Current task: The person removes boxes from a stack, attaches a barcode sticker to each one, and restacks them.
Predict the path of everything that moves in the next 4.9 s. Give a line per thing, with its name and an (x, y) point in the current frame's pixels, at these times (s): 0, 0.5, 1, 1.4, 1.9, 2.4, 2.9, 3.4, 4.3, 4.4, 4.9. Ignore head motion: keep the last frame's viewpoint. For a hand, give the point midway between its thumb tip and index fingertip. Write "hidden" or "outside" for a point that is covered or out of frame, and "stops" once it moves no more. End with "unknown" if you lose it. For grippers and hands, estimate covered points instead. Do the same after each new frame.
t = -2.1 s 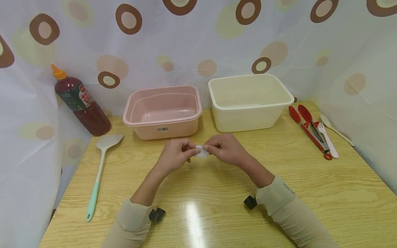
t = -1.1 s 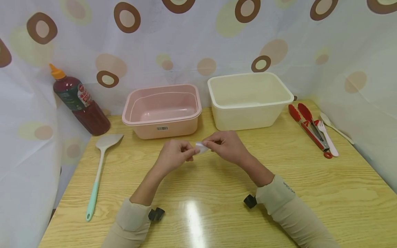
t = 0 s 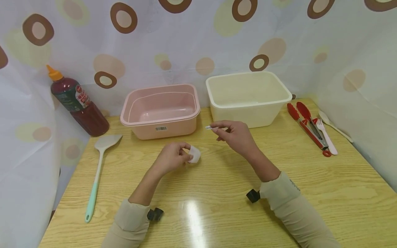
barcode sticker: (210, 127) (211, 130) (215, 127) (218, 124) (239, 125) (249, 122) (251, 119) stops
white sticker backing paper: (194, 154) (193, 164) (194, 158) stops
left hand: (197, 152) (196, 153) (201, 142) (219, 125) (239, 123) (247, 123) (250, 121) stops
right hand: (215, 128) (218, 126) (223, 125) (226, 122) (246, 123) (258, 122) (257, 119) (256, 118) (257, 116) stops

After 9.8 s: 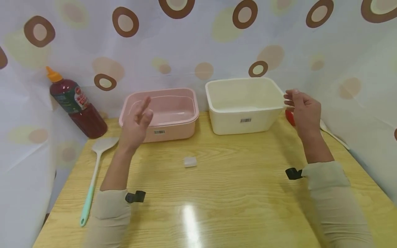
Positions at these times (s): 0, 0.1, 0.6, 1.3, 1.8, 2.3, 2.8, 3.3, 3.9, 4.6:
cream plastic tub: (246, 105) (246, 105) (246, 105) (246, 105) (246, 106) (245, 106) (245, 107) (242, 99) (236, 83) (195, 79)
barcode sticker: (246, 120) (246, 120) (246, 120) (246, 120) (246, 120) (246, 120) (247, 122) (245, 113) (237, 99) (198, 95)
left hand: (159, 103) (144, 103) (117, 109) (129, 113) unknown
right hand: (289, 92) (291, 91) (286, 91) (280, 94) (280, 94) (279, 97) (281, 95) (282, 84) (277, 70) (243, 66)

